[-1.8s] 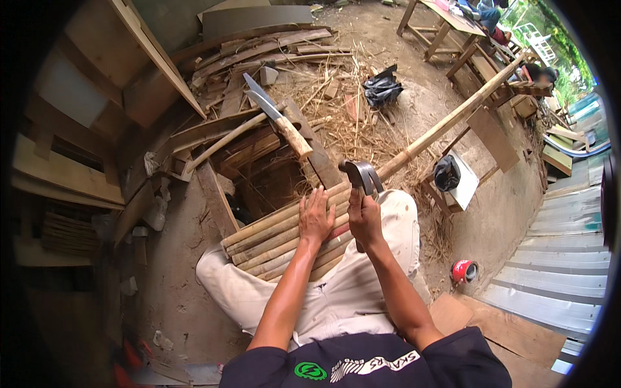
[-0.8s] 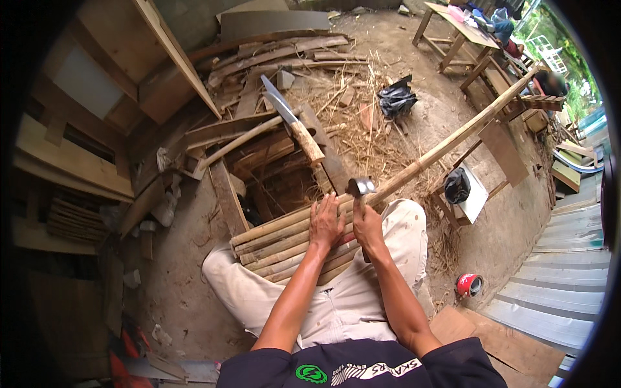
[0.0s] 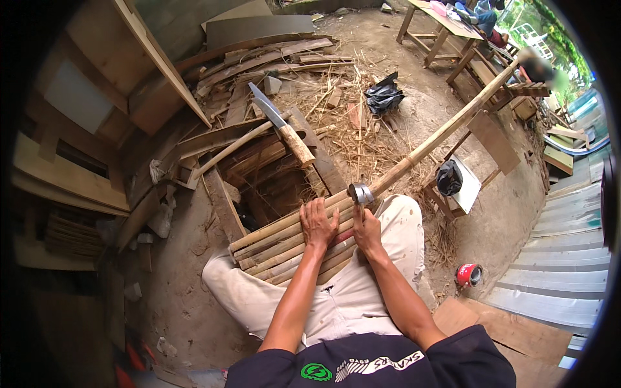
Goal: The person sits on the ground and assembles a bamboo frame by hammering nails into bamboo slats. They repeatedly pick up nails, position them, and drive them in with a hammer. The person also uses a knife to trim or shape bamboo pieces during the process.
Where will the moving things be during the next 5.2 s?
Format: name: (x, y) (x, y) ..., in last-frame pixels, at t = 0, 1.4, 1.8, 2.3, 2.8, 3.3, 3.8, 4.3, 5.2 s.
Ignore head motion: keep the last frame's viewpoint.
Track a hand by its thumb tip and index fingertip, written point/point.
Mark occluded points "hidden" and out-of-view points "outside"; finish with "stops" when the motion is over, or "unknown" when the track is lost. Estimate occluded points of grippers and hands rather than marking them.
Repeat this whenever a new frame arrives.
claw hammer with wooden handle: (360, 206) (345, 216) stops
left hand: (336, 211)/(323, 197) (412, 186)/(413, 188) (430, 197)/(431, 199) (428, 186)/(428, 192) (432, 181)/(434, 187) (436, 178)/(437, 186) (438, 178)/(439, 187) (439, 179)/(440, 187) (383, 209)/(382, 198)
right hand: (356, 204)/(358, 217) (423, 211)/(419, 214) (418, 223)/(414, 226) (432, 201)/(432, 203) (439, 193)/(442, 196) (436, 195)/(439, 197) (439, 193)/(438, 196) (457, 183)/(455, 184) (392, 202)/(390, 195)

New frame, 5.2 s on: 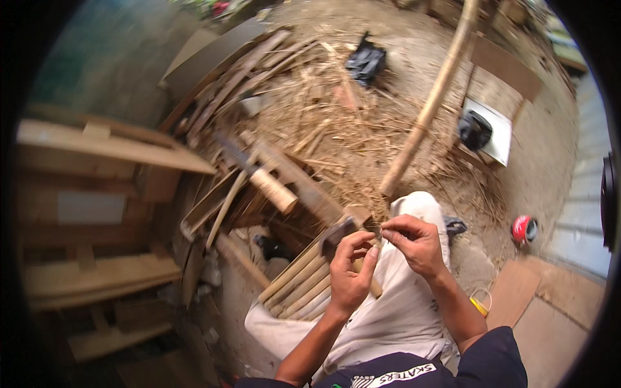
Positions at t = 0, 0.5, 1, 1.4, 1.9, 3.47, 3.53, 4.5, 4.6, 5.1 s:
claw hammer with wooden handle: (347, 246) (347, 246) (359, 236) (339, 252) (266, 273) (297, 264) (296, 265) (294, 262) (295, 262) (281, 278)
small metal nail: (379, 237) (324, 307) (257, 287) (265, 288) (259, 295) (269, 288) stops
left hand: (375, 248)/(371, 234) (327, 314)/(323, 303) (255, 289)/(256, 285) (267, 293)/(268, 289) (256, 299)/(258, 295) (269, 289)/(269, 288) stops
right hand: (385, 234)/(382, 225) (329, 310)/(324, 304) (359, 254)/(364, 232) (341, 264)/(345, 260) (271, 278)/(282, 272) (301, 273)/(310, 272) (300, 273)/(310, 272) (298, 271)/(308, 269) (299, 271)/(309, 268) (288, 290)/(290, 278)

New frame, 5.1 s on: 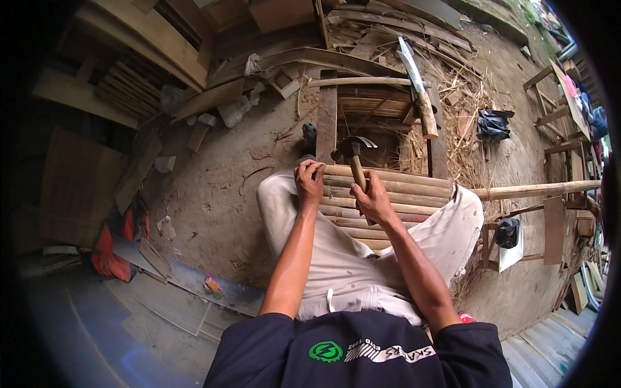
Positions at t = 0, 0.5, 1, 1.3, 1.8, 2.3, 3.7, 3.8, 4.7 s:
claw hammer with wooden handle: (357, 172) (340, 174) (342, 170) (344, 172) (342, 171) (339, 171) (340, 179) (341, 176) (346, 174)
left hand: (324, 167)/(321, 164) (324, 169)/(322, 166) (324, 170)/(323, 166) (316, 167)/(308, 160) (316, 164)/(313, 157) (318, 165)/(318, 155) stops
right hand: (351, 185)/(360, 178) (344, 189)/(347, 177) (345, 187)/(348, 174) (348, 189)/(350, 176) (344, 189)/(350, 178) (343, 187)/(348, 181) (344, 194)/(348, 180) (345, 194)/(349, 178) (349, 192)/(353, 176)

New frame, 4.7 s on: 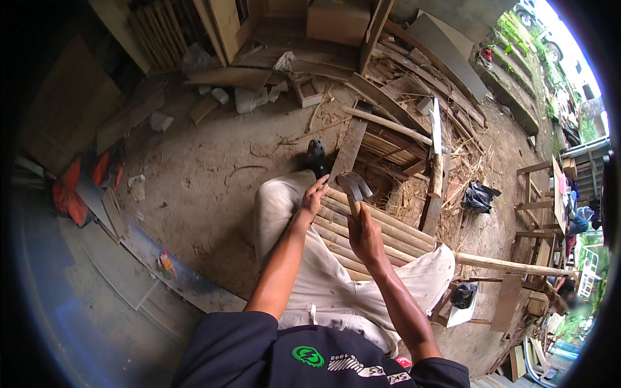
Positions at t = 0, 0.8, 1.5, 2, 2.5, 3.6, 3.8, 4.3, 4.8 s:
claw hammer with wooden handle: (354, 204) (346, 207) (342, 204) (341, 206) (347, 206) (346, 201) (356, 201) (359, 189) (356, 188)
left hand: (327, 185)/(328, 175) (326, 181)/(327, 176) (326, 183)/(328, 179) (324, 185)/(329, 181) (325, 185)/(329, 180) (313, 182)/(327, 177) stops
right hand: (351, 220)/(360, 207) (343, 221)/(352, 217) (341, 219)/(350, 218) (339, 221)/(348, 223) (343, 216)/(351, 219) (343, 215)/(353, 218) (348, 213)/(358, 214) (353, 207)/(362, 207) (351, 201)/(360, 204)

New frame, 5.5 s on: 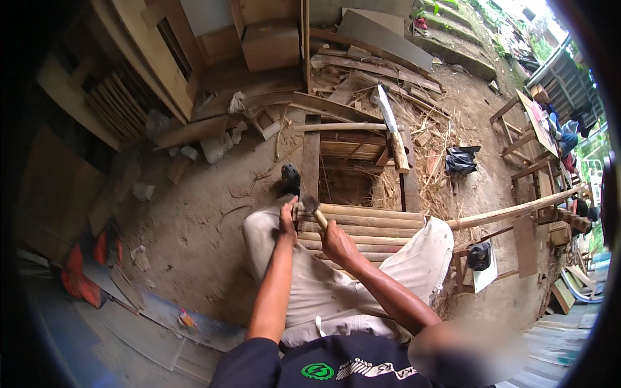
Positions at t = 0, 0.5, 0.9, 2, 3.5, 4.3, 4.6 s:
claw hammer with wooden handle: (320, 218) (329, 236) (368, 226) (405, 216) stops
large knife with pale wooden handle: (394, 131) (394, 131) (394, 131) (392, 133) (346, 211) (307, 206) (324, 200)
loose split bamboo slat: (344, 126) (344, 126) (344, 126) (348, 130) (287, 162) (295, 148) (303, 148)
left hand: (286, 203)/(298, 195) (279, 206)/(289, 202) (298, 211)/(299, 204) (315, 140)/(308, 124) (247, 163)/(242, 155) (206, 122)/(234, 132) (219, 126)/(241, 152)
right hand: (322, 231)/(331, 231) (335, 245)/(343, 240) (369, 231)/(372, 230) (395, 159)/(408, 152) (346, 229)/(347, 230) (322, 238)/(326, 235) (325, 217)/(332, 225)

